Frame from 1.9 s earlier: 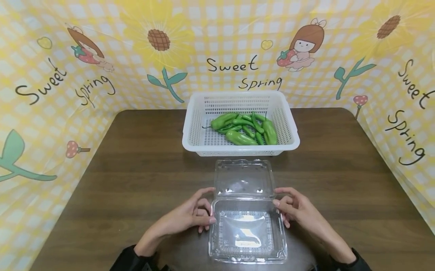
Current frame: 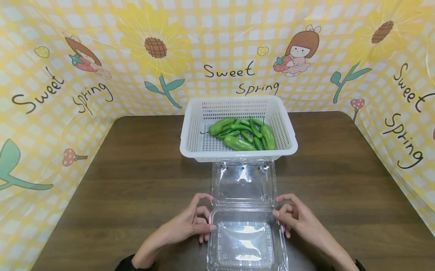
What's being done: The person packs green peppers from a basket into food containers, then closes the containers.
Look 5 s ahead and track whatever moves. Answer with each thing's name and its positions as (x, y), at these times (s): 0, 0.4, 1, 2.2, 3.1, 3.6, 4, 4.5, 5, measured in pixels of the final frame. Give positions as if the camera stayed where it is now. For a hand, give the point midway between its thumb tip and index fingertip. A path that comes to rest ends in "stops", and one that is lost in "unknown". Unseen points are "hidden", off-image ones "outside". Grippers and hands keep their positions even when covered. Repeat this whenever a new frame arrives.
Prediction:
clear plastic clamshell container: (246, 220) (246, 220) (242, 218) (235, 211) (227, 208) (223, 209) (221, 208) (218, 209) (217, 206)
left hand: (208, 213) (207, 213) (206, 205) (203, 202) (196, 200) (191, 200) (189, 199) (188, 200) (186, 196)
right hand: (267, 206) (268, 207) (264, 206) (255, 198) (246, 194) (240, 194) (237, 194) (235, 194) (233, 191)

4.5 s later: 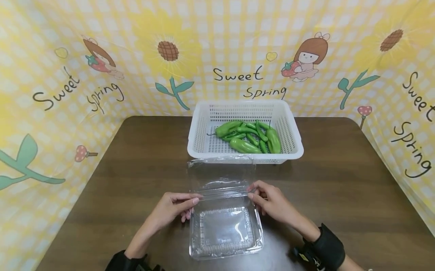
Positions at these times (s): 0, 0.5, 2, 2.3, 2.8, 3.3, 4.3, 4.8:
clear plastic clamshell container: (224, 209) (223, 206) (215, 202) stops
left hand: (194, 199) (193, 195) (188, 193) stops
right hand: (240, 195) (239, 192) (231, 187) (231, 186) (233, 185) (245, 175) (255, 132) (255, 123)

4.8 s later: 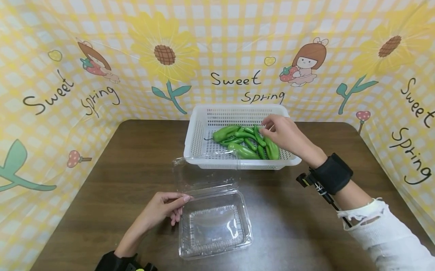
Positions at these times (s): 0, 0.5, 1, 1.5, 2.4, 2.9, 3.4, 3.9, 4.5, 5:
right hand: (254, 128) (251, 123) (246, 121) (243, 129) (246, 137) (244, 138) (245, 136) (247, 135) (248, 136) (256, 138)

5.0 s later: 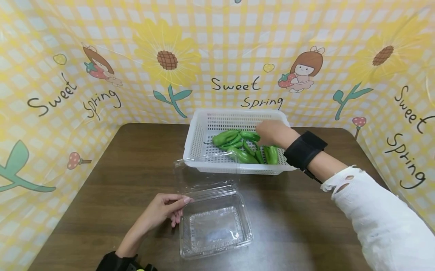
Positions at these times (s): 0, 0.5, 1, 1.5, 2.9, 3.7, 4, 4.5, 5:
pair of slim green peppers: (252, 137) (255, 142) (260, 148) (263, 158) (226, 210) (210, 231) (210, 235) (211, 236) (212, 239)
right hand: (255, 141) (256, 149) (263, 154) (264, 163) (228, 210) (212, 228) (212, 234) stops

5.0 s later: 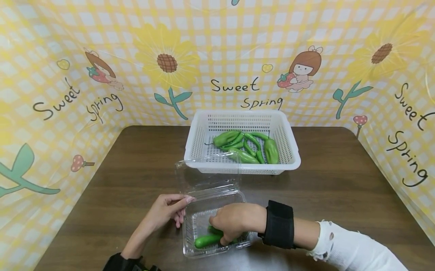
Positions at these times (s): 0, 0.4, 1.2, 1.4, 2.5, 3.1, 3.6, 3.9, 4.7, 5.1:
right hand: (213, 236) (213, 237) (213, 237) (214, 237) (214, 231) (220, 210) (233, 198) (242, 183) (245, 150) (243, 140)

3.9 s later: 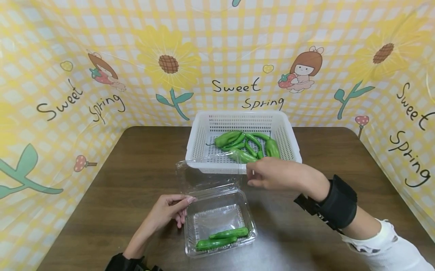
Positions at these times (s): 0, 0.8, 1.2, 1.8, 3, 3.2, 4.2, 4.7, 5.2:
right hand: (243, 183) (246, 150) (244, 140) (239, 138) (232, 142) stops

